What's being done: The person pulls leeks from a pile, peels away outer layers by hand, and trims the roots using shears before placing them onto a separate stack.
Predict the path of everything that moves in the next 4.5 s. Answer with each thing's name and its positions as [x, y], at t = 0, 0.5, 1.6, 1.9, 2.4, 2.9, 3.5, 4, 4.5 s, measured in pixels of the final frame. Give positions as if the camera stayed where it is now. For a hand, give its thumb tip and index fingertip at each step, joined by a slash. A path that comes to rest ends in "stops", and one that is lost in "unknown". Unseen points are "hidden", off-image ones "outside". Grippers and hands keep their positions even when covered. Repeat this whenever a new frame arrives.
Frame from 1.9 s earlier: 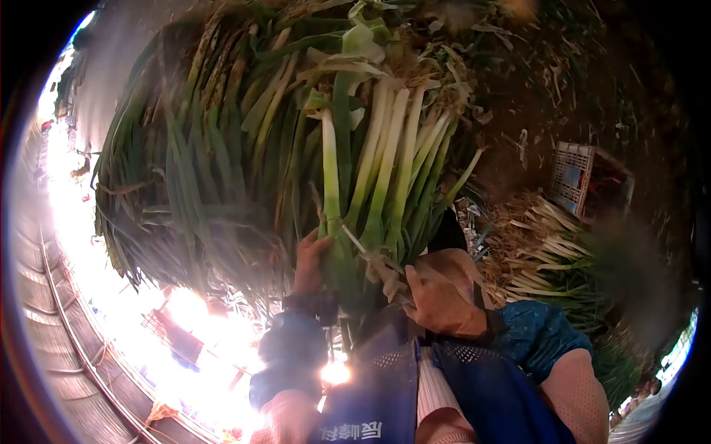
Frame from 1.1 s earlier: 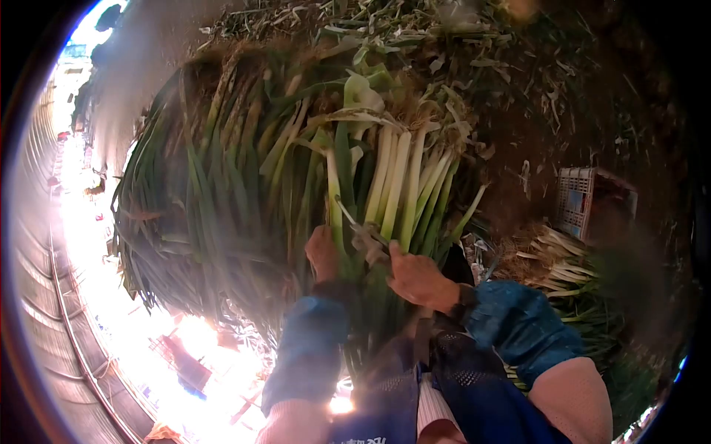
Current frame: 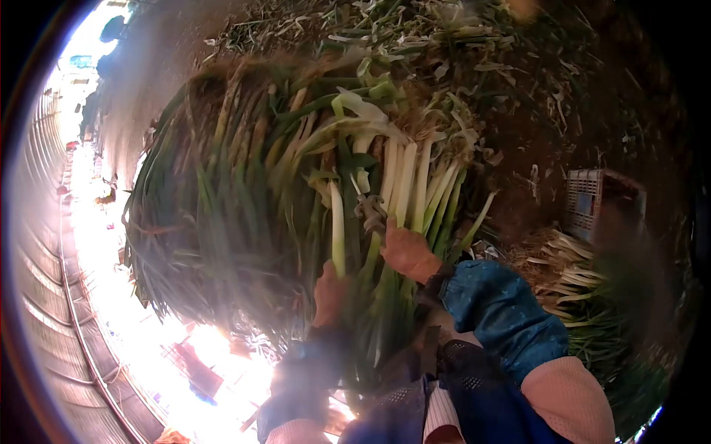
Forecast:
cloth-wrapped metal trimming tool: [370, 209] [364, 211] [362, 212] [364, 242] [423, 210] [426, 209] [387, 241] [401, 252] [370, 280]
thick leek: [339, 253] [347, 266] [340, 271] [266, 173] [391, 256] [354, 268] stops
long leek: hidden hidden hidden hidden hidden hidden [302, 230] [317, 223] [333, 239]
left hand: [347, 277]/[332, 265] [356, 294]/[339, 276] [358, 295]/[335, 276] [283, 195]/[265, 168] [385, 287]/[374, 267] [329, 240]/[313, 231] [327, 249]/[335, 234] [324, 240]/[313, 229] [346, 260]/[344, 250]
right hand: [384, 251]/[393, 225] [375, 240]/[380, 213] [375, 240]/[383, 218] [383, 287]/[398, 253] [427, 247]/[443, 220] [432, 249]/[448, 218] [395, 289]/[410, 255] [412, 292]/[425, 258] [394, 319]/[403, 284]

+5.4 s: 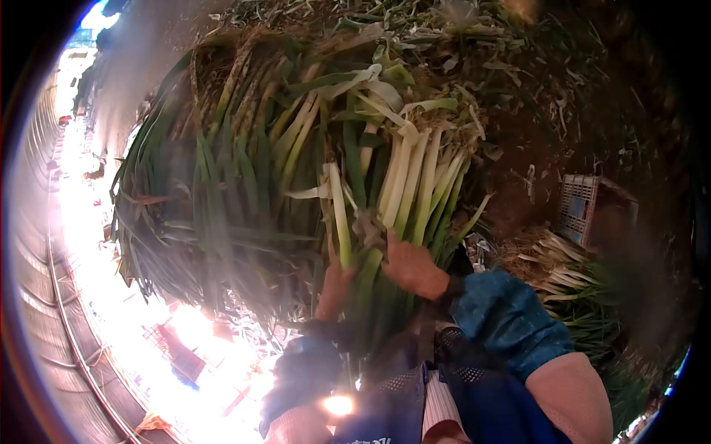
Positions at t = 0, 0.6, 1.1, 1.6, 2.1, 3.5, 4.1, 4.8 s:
cloth-wrapped metal trimming tool: [368, 228] [361, 226] [398, 223] [421, 201] [402, 240] [355, 256] [365, 240] [436, 224]
long leek: [345, 246] [351, 266] [348, 199] [380, 251] [380, 251] hidden hidden hidden
slender leek: hidden hidden hidden hidden [257, 176] [321, 219] [350, 251] [402, 254]
left hand: [354, 269]/[351, 259] [359, 288]/[354, 274] [360, 227]/[353, 218] [304, 210]/[288, 193] [280, 243]/[266, 225] [335, 239]/[322, 232] [363, 284]/[352, 274] [400, 294]/[389, 268]
right hand: [386, 262]/[396, 232] [378, 257]/[384, 228] [409, 267]/[423, 236] [432, 249]/[448, 210] [411, 284]/[423, 248] [373, 293]/[378, 257] [382, 278]/[395, 242] [436, 263]/[454, 231]

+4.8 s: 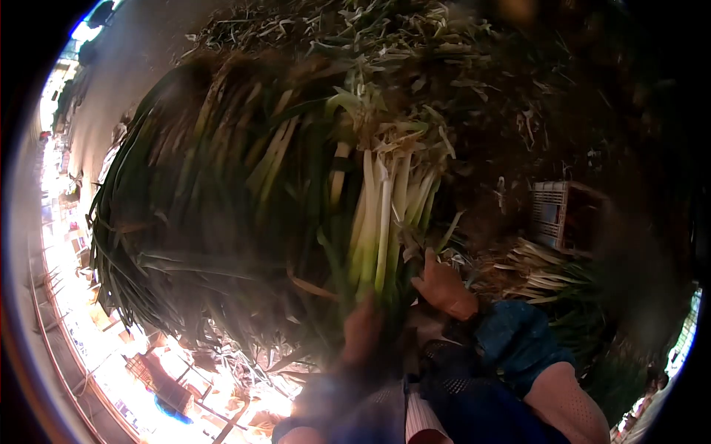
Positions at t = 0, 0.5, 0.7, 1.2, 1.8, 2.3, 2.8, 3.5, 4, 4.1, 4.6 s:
cloth-wrapped metal trimming tool: [411, 244] [401, 232] [402, 199] [393, 196] [378, 239] [301, 274] [338, 283] [330, 255] [328, 251] [322, 236] [373, 241]
slender leek: [380, 275] [375, 276] [375, 275] [378, 269] [364, 268] hidden hidden hidden hidden hidden hidden
long leek: hidden hidden hidden hidden hidden [253, 226] [298, 246] [295, 231] [310, 272] [310, 275] [342, 234]
left hand: [381, 313]/[368, 290] [379, 311]/[368, 288] [378, 309]/[367, 286] [381, 313]/[374, 295] [209, 236]/[192, 227] [266, 280]/[263, 278] [321, 296]/[309, 293] [309, 255]/[293, 248] [320, 298]/[308, 287] [322, 300]/[308, 287] [346, 266]/[334, 248]
right hand: [414, 281]/[430, 249] [411, 269]/[427, 241] [405, 230]/[420, 206] [405, 231]/[415, 213] [387, 280]/[403, 246] [330, 312]/[330, 272] [369, 310]/[367, 277] [353, 292]/[360, 257] [350, 288]/[355, 255] [341, 267]/[346, 238] [386, 284]/[401, 248]

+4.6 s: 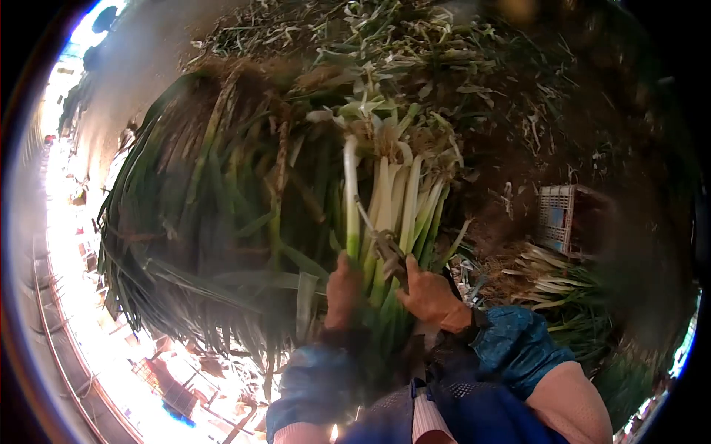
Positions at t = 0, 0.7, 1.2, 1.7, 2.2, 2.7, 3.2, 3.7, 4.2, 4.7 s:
cloth-wrapped metal trimming tool: [386, 249] [370, 243] [342, 258] [336, 295] [347, 251] [359, 243] [394, 252] [413, 243] [408, 240] [369, 245]
long leek: [353, 242] [364, 283] [363, 274] [363, 274] [363, 274] [363, 274] hidden hidden hidden hidden
slender leek: [276, 222] [276, 222] [271, 236] [291, 242] [318, 278] [336, 288] [367, 261] [381, 273] [373, 284] [300, 264]
left hand: [358, 274]/[346, 256] [357, 318]/[350, 312] [277, 266]/[270, 266] [306, 266]/[292, 265] [330, 304]/[323, 304] [347, 321]/[337, 317] [369, 305]/[359, 302] [373, 317]/[363, 310] [373, 326]/[362, 321] [244, 252]/[236, 246]
right hand: [398, 292]/[412, 256] [388, 279]/[398, 256] [359, 291]/[366, 258] [363, 328]/[367, 294] [367, 292]/[373, 260] [375, 278]/[385, 246] [407, 294]/[421, 259] [422, 278]/[437, 250] [421, 265]/[431, 236] [384, 289]/[396, 254]

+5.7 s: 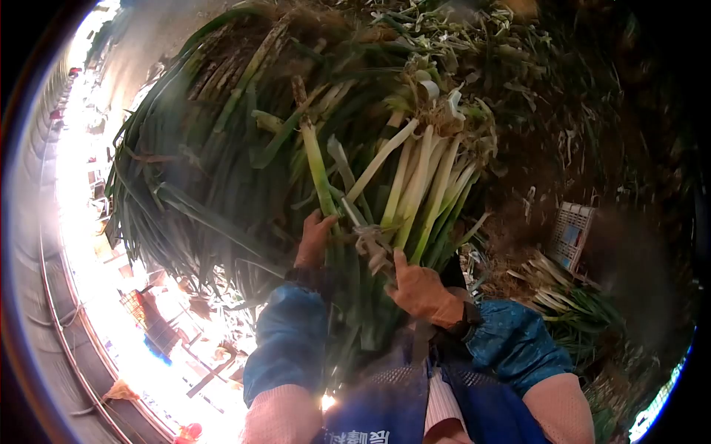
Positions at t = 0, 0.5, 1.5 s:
cloth-wrapped metal trimming tool: [371, 243] [354, 247] [357, 235]
left hand: [335, 215]/[337, 211] [326, 232]/[334, 224] [337, 221]/[333, 218]
right hand: [391, 287]/[401, 252] [378, 288]/[388, 249] [374, 279]/[388, 246]

